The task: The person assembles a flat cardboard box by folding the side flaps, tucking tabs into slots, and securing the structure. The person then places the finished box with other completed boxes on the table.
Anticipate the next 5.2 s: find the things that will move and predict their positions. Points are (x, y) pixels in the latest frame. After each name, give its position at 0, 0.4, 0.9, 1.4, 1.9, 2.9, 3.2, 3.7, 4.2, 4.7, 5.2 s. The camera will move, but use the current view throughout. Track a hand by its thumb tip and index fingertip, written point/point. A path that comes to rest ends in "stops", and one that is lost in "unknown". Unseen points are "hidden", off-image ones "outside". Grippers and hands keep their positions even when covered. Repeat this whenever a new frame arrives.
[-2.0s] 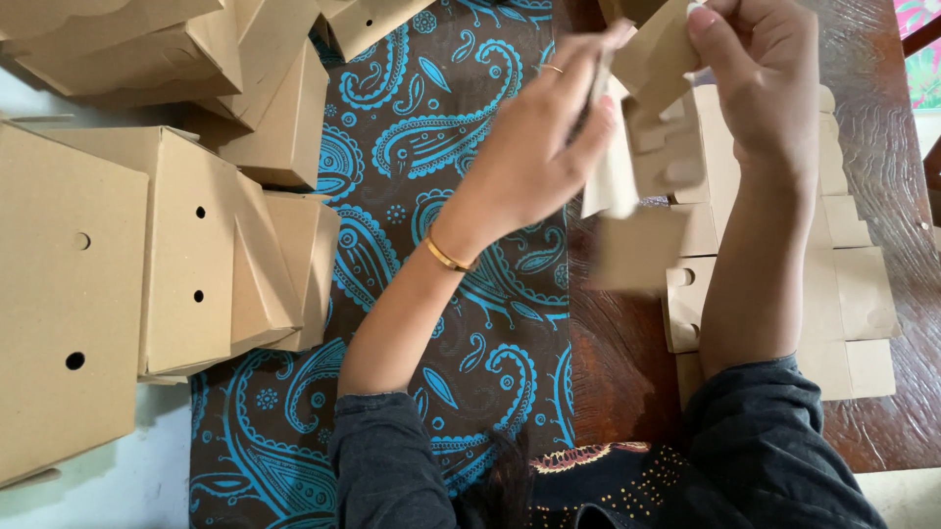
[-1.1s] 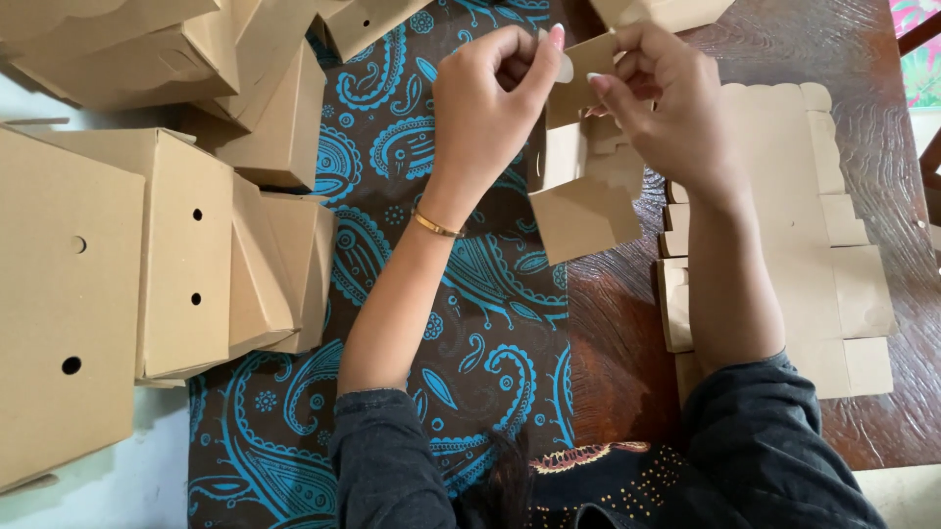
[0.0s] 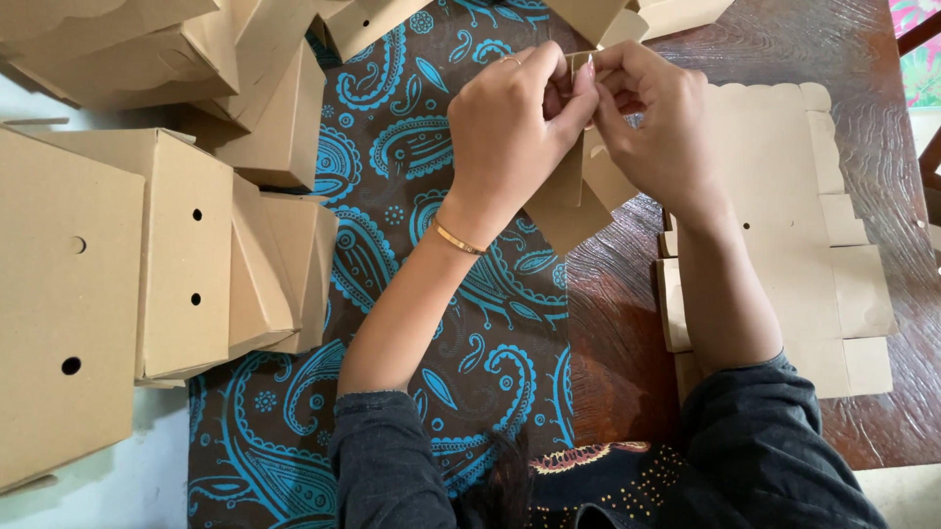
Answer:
brown cardboard box with scalloped lid: (576, 154) (572, 152) (578, 144) (579, 144) (557, 170) (500, 237) (503, 236) (520, 222) (529, 192) (535, 192) (542, 177)
left hand: (584, 71)/(548, 103) (594, 59)/(549, 86) (611, 61)/(566, 22) (609, 70)/outside (595, 101)/(571, 5) outside/(453, 5) (492, 19)/(495, 10) (524, 63)/(510, 76) (536, 76)/(520, 16) (560, 72)/(539, 83) (573, 78)/(568, 62)
right hand: (588, 83)/(584, 81) (589, 86)/(591, 71) (612, 77)/(600, 41) (615, 83)/(596, 43) (602, 91)/(595, 55) (578, 181)/(600, 147) (540, 206)/(565, 175) (573, 160)/(565, 107) (577, 120)/(591, 115) (590, 84)/(613, 101) (608, 64)/(635, 91)

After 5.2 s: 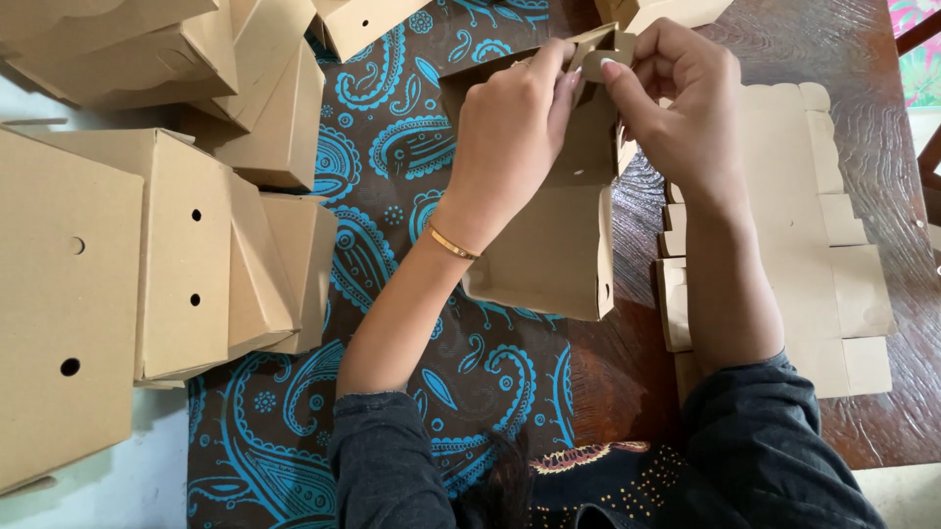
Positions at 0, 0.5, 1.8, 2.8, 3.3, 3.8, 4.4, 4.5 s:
brown cardboard box with scalloped lid: (544, 176) (546, 173) (551, 159) (548, 164) (551, 164) (555, 158) (631, 139) (646, 147)
left hand: (574, 77)/(569, 60) (574, 84)/(582, 55) (581, 80)/(588, 50) (588, 79)/(593, 44) (592, 88)/(606, 50) (621, 118)/(635, 56) (576, 36)/outside (585, 57)/outside
right hand: (609, 63)/(636, 89) (610, 63)/(633, 88) (612, 52)/(630, 79) (644, 64)/(646, 9) (616, 69)/(637, 11) (621, 78)/(646, 13) (763, 2)/outside outside/(747, 15)

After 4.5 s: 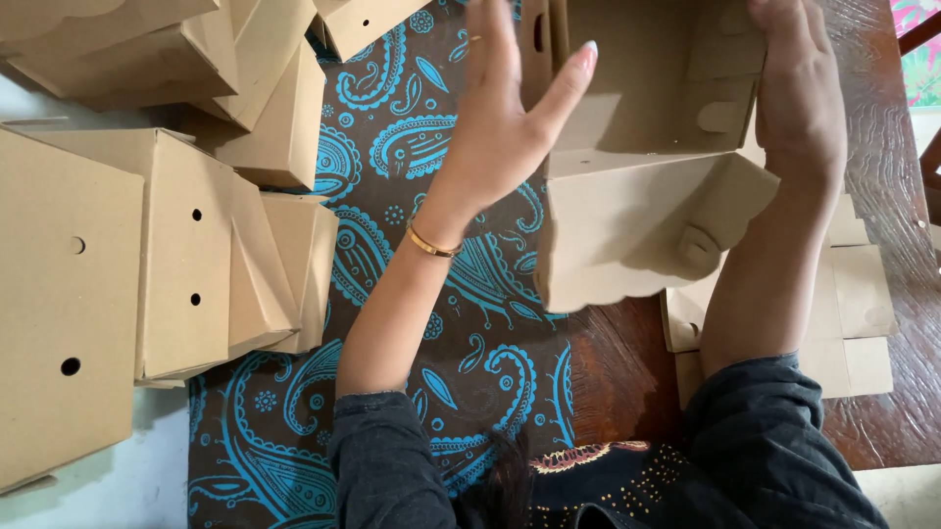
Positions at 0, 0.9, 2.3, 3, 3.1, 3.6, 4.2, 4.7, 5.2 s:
brown cardboard box with scalloped lid: (647, 147) (606, 147) (586, 150) (584, 144) (584, 144) (583, 144) (586, 154) (581, 80) (650, 58)
left hand: (586, 57)/outside (640, 92)/(578, 41) (616, 63)/(593, 60) (617, 69)/(591, 52) (618, 67)/(587, 53) (620, 61)/(580, 53) (605, 74)/outside outside (505, 9)/outside
right hand: outside/(749, 15) (647, 36)/(645, 48) (618, 51)/(602, 50) (611, 61)/(600, 47) (615, 62)/(604, 40) (635, 44)/(620, 38) (633, 65)/(598, 49) (762, 43)/(763, 12) (696, 88)/(725, 8)

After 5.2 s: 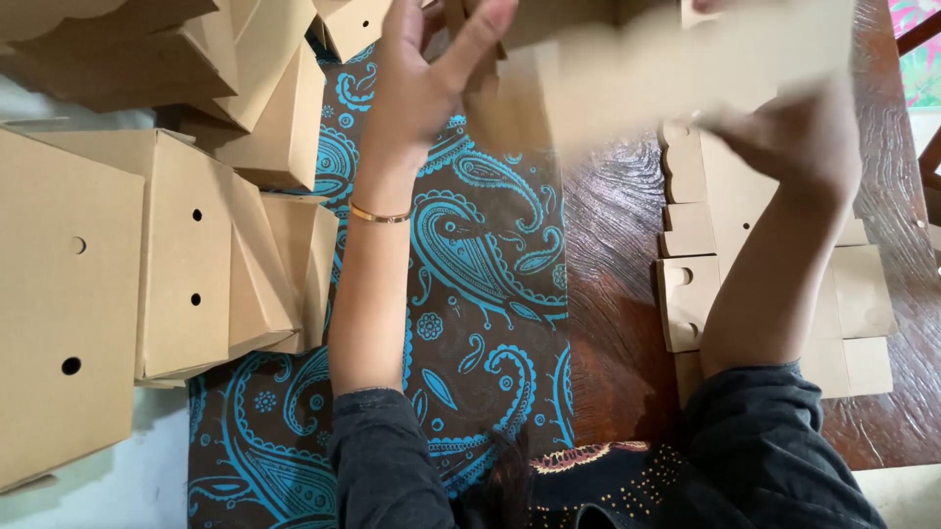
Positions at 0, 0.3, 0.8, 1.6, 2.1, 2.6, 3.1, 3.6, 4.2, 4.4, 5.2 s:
brown cardboard box with scalloped lid: (647, 59) (675, 63) (696, 68) (662, 65) (668, 73) (652, 99) (594, 201) (614, 58) (656, 56) (648, 85) (632, 74)
left hand: (502, 10)/outside (532, 35)/(505, 11) (536, 51)/(519, 8) (589, 103)/outside (603, 120)/(565, 20) (585, 138)/(577, 28) (551, 232)/(562, 123) (543, 122)/(572, 5) (580, 51)/(574, 86) (564, 147)/(553, 167) (541, 105)/(557, 133)
right hand: (693, 89)/(722, 9) (722, 119)/outside (734, 122)/(793, 22) (750, 66)/outside (787, 63)/outside unknown

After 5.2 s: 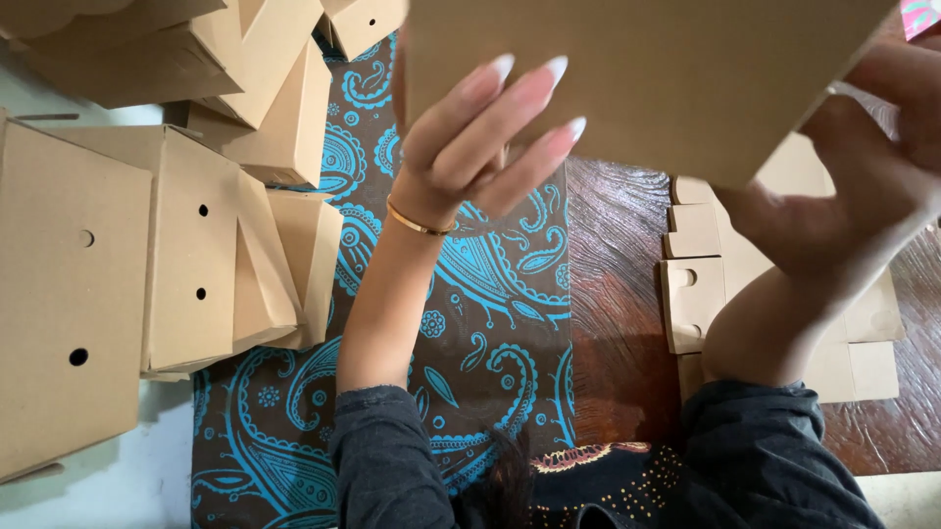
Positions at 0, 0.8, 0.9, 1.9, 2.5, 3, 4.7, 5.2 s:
brown cardboard box with scalloped lid: (640, 71) (566, 134) (567, 138) (606, 139) (605, 147) (562, 165) (614, 162) hidden
left hand: (548, 101)/(563, 129) (583, 167)/(620, 81) (600, 163)/(633, 88) (609, 200)/(638, 83) (604, 97)/(619, 28) (615, 228)/(552, 55) (625, 129)/(632, 49) (605, 149)/(602, 30)
right hand: (705, 107)/(763, 104) (595, 183)/(627, 152) (609, 182)/(619, 164) (643, 127)/(643, 32) (600, 77)/(607, 68) (582, 112)/(561, 90) (675, 179)/(649, 93) outside

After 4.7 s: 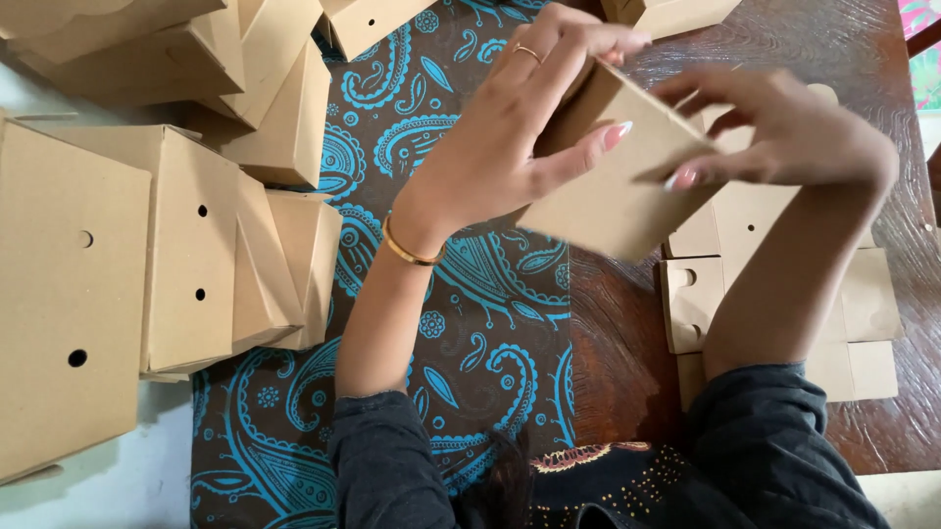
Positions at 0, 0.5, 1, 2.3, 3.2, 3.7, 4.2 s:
left hand: (626, 128)/(634, 48) (606, 148)/(603, 29) (586, 156)/(582, 68) (553, 132)/(548, 83) (574, 132)/(569, 84) stops
right hand: (675, 178)/(649, 93) outside unknown

